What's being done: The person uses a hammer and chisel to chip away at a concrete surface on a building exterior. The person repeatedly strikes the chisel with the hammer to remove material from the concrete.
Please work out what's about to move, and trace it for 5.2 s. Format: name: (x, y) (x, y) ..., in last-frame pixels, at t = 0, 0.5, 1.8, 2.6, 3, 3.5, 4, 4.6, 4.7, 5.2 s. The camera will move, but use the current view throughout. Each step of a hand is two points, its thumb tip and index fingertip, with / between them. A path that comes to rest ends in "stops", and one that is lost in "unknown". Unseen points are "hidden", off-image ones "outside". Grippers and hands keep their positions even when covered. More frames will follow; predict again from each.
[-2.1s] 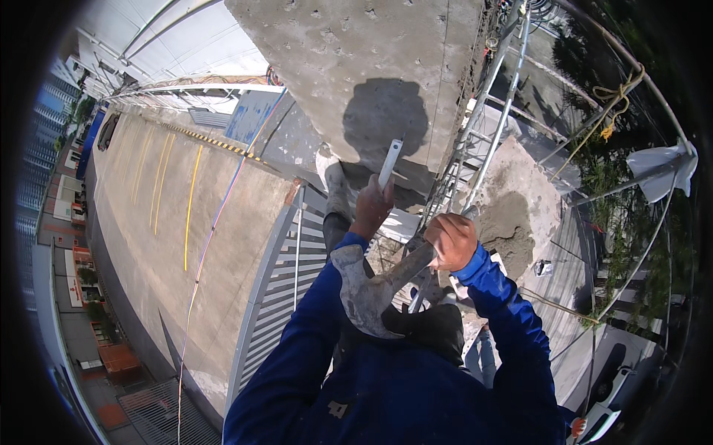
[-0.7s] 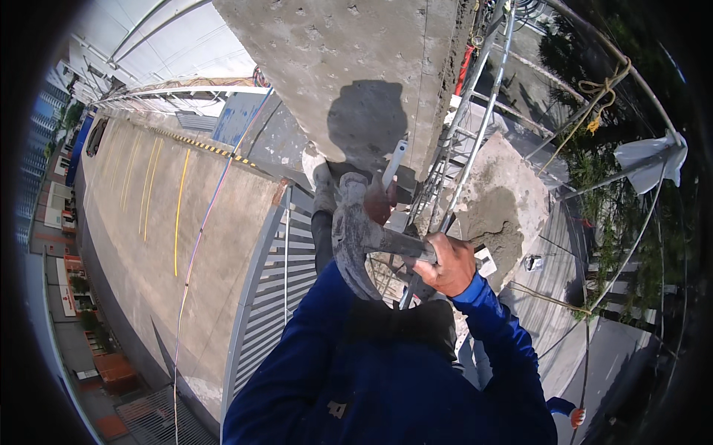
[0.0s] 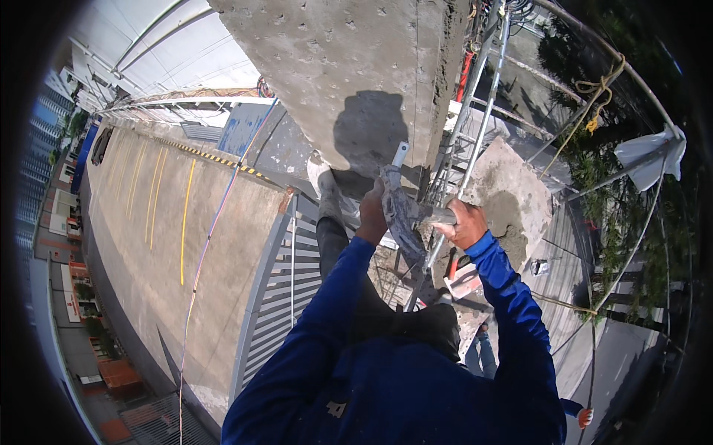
cement-stained claw hammer: (418, 212) (400, 224) (361, 283) (372, 212) (331, 288) (330, 269) (366, 188) (354, 175) (312, 210) (323, 172)
flat silver metal chisel: (399, 158) (363, 174) (366, 163) (356, 148) (357, 151) (355, 151) (338, 164) (359, 143) (359, 152) (347, 139)
left hand: (396, 184)/(384, 186) (369, 195)/(357, 197) (365, 177)/(355, 183) (359, 169)/(349, 167) (357, 167)/(350, 166) (354, 171)/(346, 170) (351, 186)/(342, 182) (368, 170)/(364, 166) (365, 168)/(362, 167) (351, 170)/(347, 173)
right hand: (431, 224)/(447, 207) (404, 247)/(415, 240) (385, 248)/(387, 228) (388, 213)/(399, 192) (357, 258)/(357, 231) (344, 246)/(351, 214) (373, 211)/(389, 204) (368, 196)/(387, 181) (334, 228)/(344, 205) (338, 199)/(350, 192)

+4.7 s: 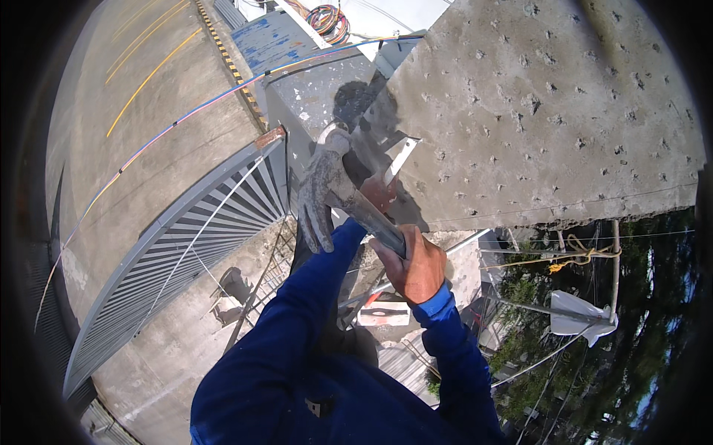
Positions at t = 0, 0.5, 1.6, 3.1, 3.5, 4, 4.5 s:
cement-stained claw hammer: (359, 208) (394, 178) (428, 161) (396, 145) (315, 238) (311, 259) (361, 160)
flat silver metal chisel: (398, 162) (408, 149) (394, 140) (391, 108) (387, 115) (380, 113) (367, 116)
left hand: (392, 181)/(388, 177) (387, 178)/(379, 176) (386, 153)/(379, 144) (381, 144)/(375, 136) (375, 137)/(370, 129) (367, 134)/(359, 130) (355, 148)/(345, 142)
right hand: (374, 248)/(398, 232) (393, 218)/(403, 217) (429, 188)/(443, 198) (401, 172)/(421, 175) (355, 220)/(376, 196) (346, 215)/(375, 186) (364, 192)/(378, 191)

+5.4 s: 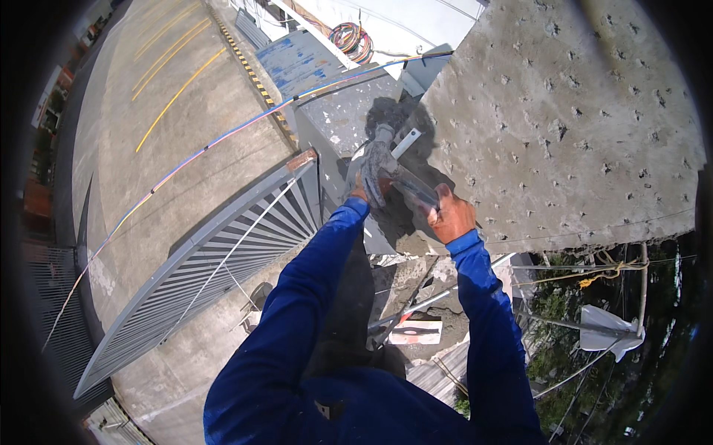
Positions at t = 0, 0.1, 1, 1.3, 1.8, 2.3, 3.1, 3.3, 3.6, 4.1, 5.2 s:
cement-stained claw hammer: (403, 178) (423, 171) (362, 212) (422, 186) (425, 183) (427, 185) (412, 215) (344, 269) (415, 219) (423, 212) (429, 341)
flat silver metal chisel: (403, 146) (400, 155) (404, 163) (402, 159) (398, 174) (396, 175) (412, 182) (405, 186) (416, 180) (420, 175) (354, 266)
left hand: (394, 165)/(388, 161) (397, 168)/(391, 162) (401, 179)/(393, 181) (394, 183)/(390, 181) (399, 187)/(393, 181) (398, 188)/(391, 181) (406, 194)/(399, 189) (399, 196)/(394, 193) (403, 195)/(398, 192) (399, 195)/(392, 188) (344, 280)/(333, 276)
right hand: (420, 206)/(438, 200) (426, 194)/(439, 197) (374, 254)/(397, 234) (426, 214)/(439, 216) (429, 210)/(440, 215) (433, 212)/(444, 215) (419, 240)/(438, 237) (373, 284)/(394, 266) (422, 248)/(439, 248) (428, 235)/(440, 237) (406, 346)/(404, 349)

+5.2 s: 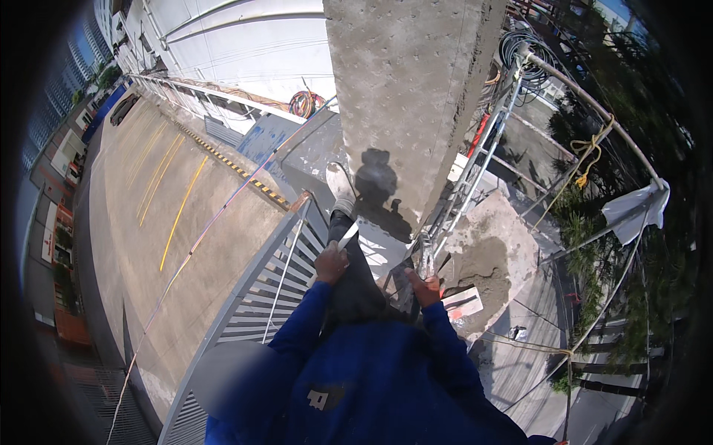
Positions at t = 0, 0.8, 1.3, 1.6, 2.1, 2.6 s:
cement-stained claw hammer: (426, 260) (421, 238) (360, 194) (386, 176) (389, 171) (391, 170)
flat silver metal chisel: (348, 236) (375, 181) (387, 179) (392, 171) stops
left hand: (345, 250)/(336, 250) (382, 199)/(379, 198) (391, 187)/(389, 193) (396, 188)/(393, 195) (396, 189)/(396, 194) (394, 192)/(390, 195)
right hand: (407, 271)/(410, 278) (413, 257)/(425, 260) (372, 210)/(384, 199) (397, 187)/(413, 184) (396, 190)/(408, 182) (396, 182)/(416, 182)

